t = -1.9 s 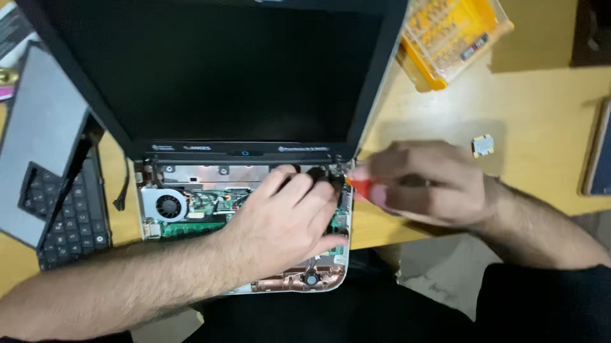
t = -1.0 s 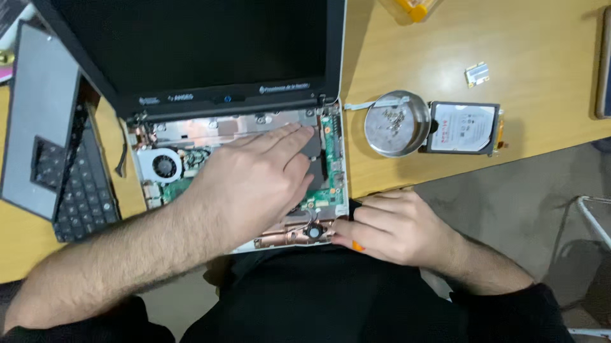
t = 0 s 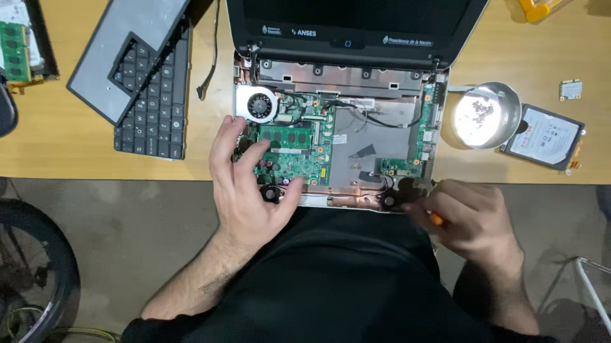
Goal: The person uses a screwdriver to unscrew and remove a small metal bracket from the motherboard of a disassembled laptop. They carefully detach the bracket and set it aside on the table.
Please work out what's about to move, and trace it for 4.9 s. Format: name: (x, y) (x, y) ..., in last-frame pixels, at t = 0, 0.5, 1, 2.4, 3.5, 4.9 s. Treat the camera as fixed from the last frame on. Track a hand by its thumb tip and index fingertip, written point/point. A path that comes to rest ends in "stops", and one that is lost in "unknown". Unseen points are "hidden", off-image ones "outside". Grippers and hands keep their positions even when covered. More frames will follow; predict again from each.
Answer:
orange-handled screwdriver: (434, 218) (429, 218) (427, 223) (441, 226) (434, 226) (423, 229)
thin black and grey connector cable: (214, 57) (214, 57) (214, 57) (214, 57) (214, 46) (362, 193)
left hand: (298, 172)/(265, 143) (311, 192)/(273, 142) (289, 173)/(263, 129) (279, 208)/(272, 195) (197, 92)/(191, 89) (316, 181)/(316, 172)
right hand: (408, 203)/(432, 213) (399, 212)/(413, 203) (394, 217)/(419, 216) (404, 219)/(421, 216) (398, 217)/(412, 210) (392, 208)/(402, 204)

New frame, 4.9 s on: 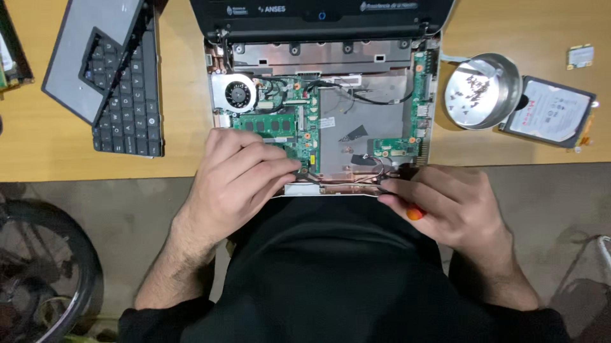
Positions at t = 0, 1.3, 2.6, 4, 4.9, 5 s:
orange-handled screwdriver: (414, 212) (415, 211) (418, 211) (411, 192) (420, 177) (416, 178)
thin black and grey connector cable: (346, 181) (343, 182) (349, 188) (331, 174) (334, 152) (334, 151)
left hand: (297, 172)/(295, 162) (287, 163)/(288, 168) (294, 181)/(290, 181) (294, 184)/(295, 181) (288, 169)/(294, 165) (293, 171)/(295, 167)
right hand: (381, 193)/(391, 188) (383, 194)/(394, 188) (386, 203)/(403, 196) (378, 219)/(360, 168) (394, 169)/(393, 159) (393, 170)/(390, 160)

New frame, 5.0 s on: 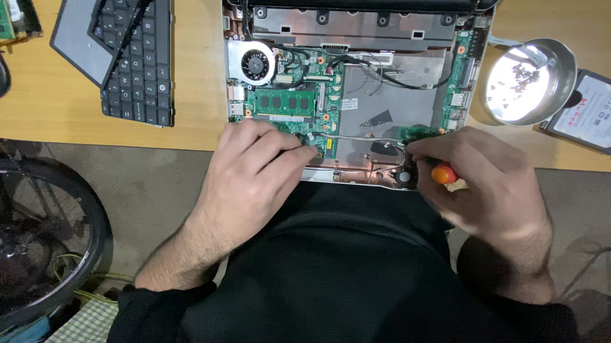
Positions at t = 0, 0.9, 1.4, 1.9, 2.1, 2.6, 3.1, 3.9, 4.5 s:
orange-handled screwdriver: (443, 174) (439, 177) (439, 179) (438, 180) (437, 180) (436, 181) (439, 184) (422, 223) (429, 211)
thin black and grey connector cable: (355, 137) (357, 139) (359, 139) (361, 139) (359, 138) (358, 139) (362, 139) (410, 134) (365, 171)
left hand: (309, 155)/(313, 150) (303, 149)/(315, 151) (307, 155)/(313, 153) (306, 152)/(315, 149) (303, 149)/(312, 148) (319, 154)/(300, 154) (309, 152)/(309, 150) (403, 199)/(382, 187) (311, 152)/(314, 146)
right hand: (418, 163)/(416, 152) (415, 168)/(416, 155) (417, 158)/(416, 157) (418, 158)/(415, 158) (416, 161)/(412, 160) (417, 161)/(412, 163) (414, 171)/(415, 171) (398, 184)/(393, 177) (404, 164)/(406, 168)

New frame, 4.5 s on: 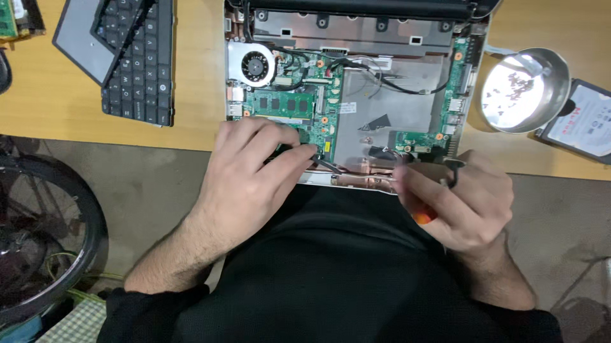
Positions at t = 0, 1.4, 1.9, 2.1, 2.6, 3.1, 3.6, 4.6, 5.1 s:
orange-handled screwdriver: (424, 215) (423, 217) (426, 216) (426, 215) (426, 214) (427, 211) (353, 191) (349, 189) (347, 188)
thin black and grey connector cable: (361, 174) (359, 178) (360, 178) (359, 176) (357, 177) (356, 174) (307, 158) stops
left hand: (308, 155)/(310, 149) (300, 150)/(306, 152) (308, 152)/(299, 144) (306, 151)/(300, 142) (304, 148)/(297, 144) (302, 149)/(303, 144) (296, 145)/(295, 144) stops
right hand: (399, 169)/(402, 173) (397, 175)/(394, 175) (387, 185)/(392, 173) (388, 183)/(393, 169) (387, 181)/(392, 169) (390, 199)/(399, 167) (343, 198)/(325, 153) (340, 195)/(319, 157) (327, 202)/(326, 158)

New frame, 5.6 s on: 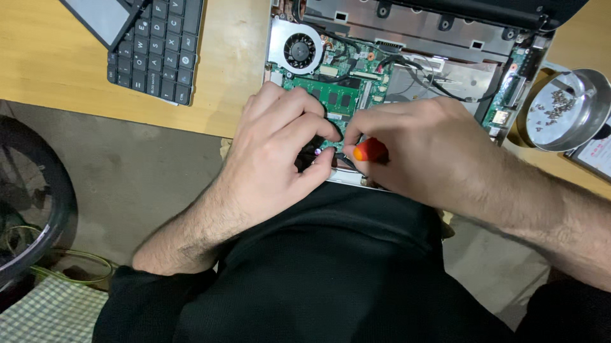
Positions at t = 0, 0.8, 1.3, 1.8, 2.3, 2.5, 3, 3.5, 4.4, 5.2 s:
orange-handled screwdriver: (369, 152) (432, 147) (480, 211) (481, 211) (484, 203) (478, 204) (466, 205) stops
thin black and grey connector cable: (344, 160) (361, 170) (400, 179) (436, 191) (441, 183) (443, 183) (435, 184) (438, 182) (441, 182) (446, 183)
left hand: (330, 145)/(329, 137) (327, 147)/(327, 136) (346, 149)/(342, 142) (429, 164)/(427, 144) (437, 163)/(434, 159) (438, 170)/(441, 162) (443, 172)/(437, 170) (443, 174)/(438, 172) (439, 172)/(444, 166) (435, 177)/(441, 170)
right hand: (372, 149)/(356, 153) (394, 156)/(391, 155) (445, 200)/(466, 198) (449, 194)/(471, 200) (456, 183)/(475, 188) (450, 180)/(461, 170) (443, 186)/(460, 163) (440, 187)/(451, 167) (437, 191)/(452, 169) (434, 194)/(450, 165)

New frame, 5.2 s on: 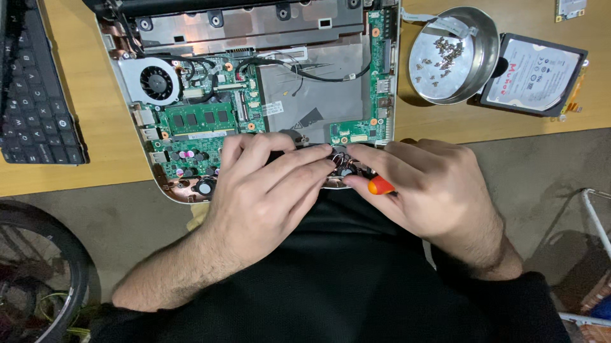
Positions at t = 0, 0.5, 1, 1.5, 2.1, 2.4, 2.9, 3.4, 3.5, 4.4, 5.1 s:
orange-handled screwdriver: (381, 186) (384, 184) (386, 184) (391, 184) (396, 183) (391, 185) (391, 186) (384, 185) (386, 186) (376, 187) (391, 187)
thin black and grey connector cable: (355, 169) (357, 168) (359, 169) (363, 167) (368, 164) (365, 165) (363, 165) (357, 163) stops
left hand: (327, 171)/(330, 162) (325, 170)/(331, 148) (334, 148)/(339, 145) (342, 126)/(356, 123) (338, 124)/(360, 119) (342, 125)/(356, 116) (347, 127)/(358, 107) (341, 130)/(354, 110) (341, 130)/(354, 110) (332, 128)/(348, 118) (324, 142)/(321, 140)
right hand: (348, 183)/(352, 150) (350, 179)/(352, 153) (352, 179)/(354, 152) (353, 179)/(360, 148) (358, 170)/(367, 154) (357, 170)/(358, 145) (355, 172)/(355, 136) (350, 170)/(352, 134) (352, 171)/(352, 135) (346, 167)/(350, 130) (356, 165)/(367, 153)

